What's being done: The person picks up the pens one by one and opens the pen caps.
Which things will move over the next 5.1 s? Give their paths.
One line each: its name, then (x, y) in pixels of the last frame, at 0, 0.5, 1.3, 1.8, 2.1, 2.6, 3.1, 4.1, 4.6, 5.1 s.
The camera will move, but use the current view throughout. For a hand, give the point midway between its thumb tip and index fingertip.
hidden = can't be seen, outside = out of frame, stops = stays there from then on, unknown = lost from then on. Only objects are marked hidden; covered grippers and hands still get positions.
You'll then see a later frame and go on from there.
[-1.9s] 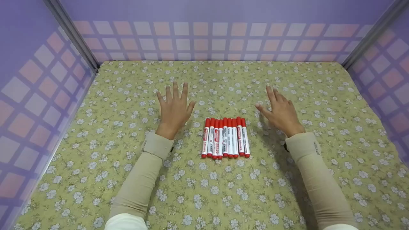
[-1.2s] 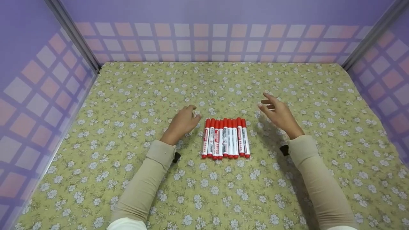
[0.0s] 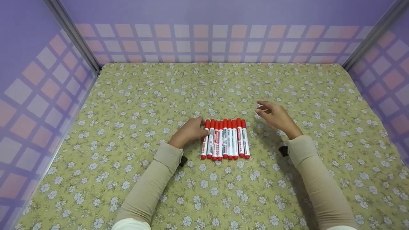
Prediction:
white marker with red label: (205, 142) (201, 141) (195, 136) (206, 117) (210, 111) (217, 106) (223, 105) (229, 106) (230, 109) (229, 111)
red marker cap: (208, 123) (205, 122) (206, 118) (215, 113) (220, 108) (227, 104) (233, 104) (239, 106) (236, 108) (234, 110)
left hand: (206, 126) (203, 129) (202, 124) (208, 113) (212, 108) (218, 104) (223, 104) (229, 105) (229, 107) (228, 110)
right hand: (253, 104) (254, 105) (251, 105) (250, 103) (248, 100) (245, 97) (239, 99) (231, 106) (230, 109) (230, 110)

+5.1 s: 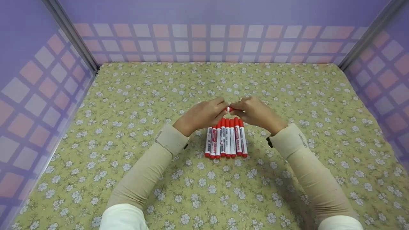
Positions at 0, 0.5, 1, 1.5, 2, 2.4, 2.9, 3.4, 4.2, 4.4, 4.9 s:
white marker with red label: (227, 109) (226, 111) (224, 111) (224, 110) (214, 108) (202, 106) (178, 102) (154, 103) (122, 110) (117, 113) (111, 128)
left hand: (225, 109) (223, 110) (223, 111) (223, 110) (213, 108) (202, 106) (180, 102) (156, 101) (124, 107) (119, 110) (116, 117)

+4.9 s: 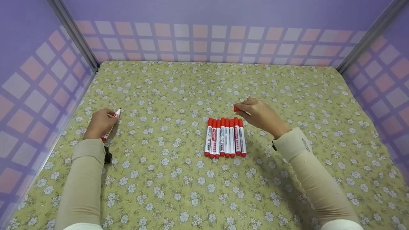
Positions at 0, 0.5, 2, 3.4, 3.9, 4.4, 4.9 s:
red marker cap: (236, 109) hidden (272, 99) (304, 109) (304, 114) (303, 115) (304, 118)
left hand: (117, 114) (117, 116) (167, 106) (206, 133) (206, 134) (206, 129) (207, 127)

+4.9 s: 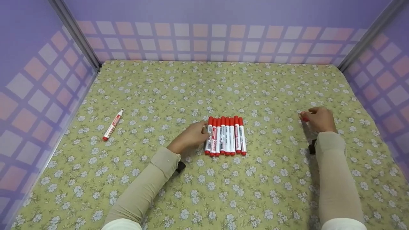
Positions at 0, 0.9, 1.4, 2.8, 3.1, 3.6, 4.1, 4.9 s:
white marker with red label: (208, 138) (208, 139) (205, 137) (206, 111) (210, 108) (217, 109) (222, 110) (227, 112)
red marker cap: (210, 121) (211, 120) (209, 119) (218, 107) (222, 105) (231, 108) (234, 110) (233, 112)
left hand: (207, 126) (209, 125) (207, 127) (209, 109) (213, 106) (220, 108) (224, 109) (226, 110)
right hand: (301, 108) (301, 108) (298, 106) (274, 98) (261, 99) (238, 104) (226, 111) (232, 113)

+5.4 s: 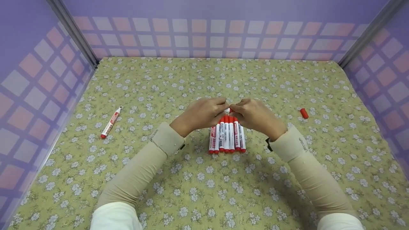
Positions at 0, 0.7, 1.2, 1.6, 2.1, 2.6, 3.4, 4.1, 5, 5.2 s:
white marker with red label: (226, 111) (226, 110) (225, 110) (225, 110) (222, 111) (216, 110) (189, 101) (151, 101) (131, 108) (129, 109)
left hand: (225, 107) (225, 108) (225, 110) (226, 109) (221, 110) (214, 110) (189, 101) (151, 99) (129, 108) (127, 112)

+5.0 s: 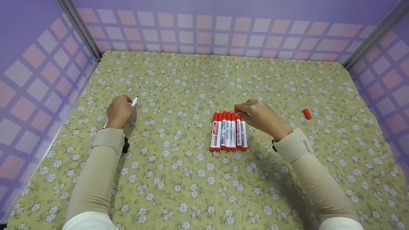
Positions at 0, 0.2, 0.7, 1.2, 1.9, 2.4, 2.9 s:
red marker cap: (237, 110) (237, 110) (237, 111) (237, 111) (239, 111) (244, 108) (255, 104)
left hand: (132, 103) (129, 106) (124, 110) (123, 112) (121, 111) (128, 102) (146, 98)
right hand: (232, 111) (233, 112) (232, 112) (233, 113) (234, 112) (240, 108) (249, 103)

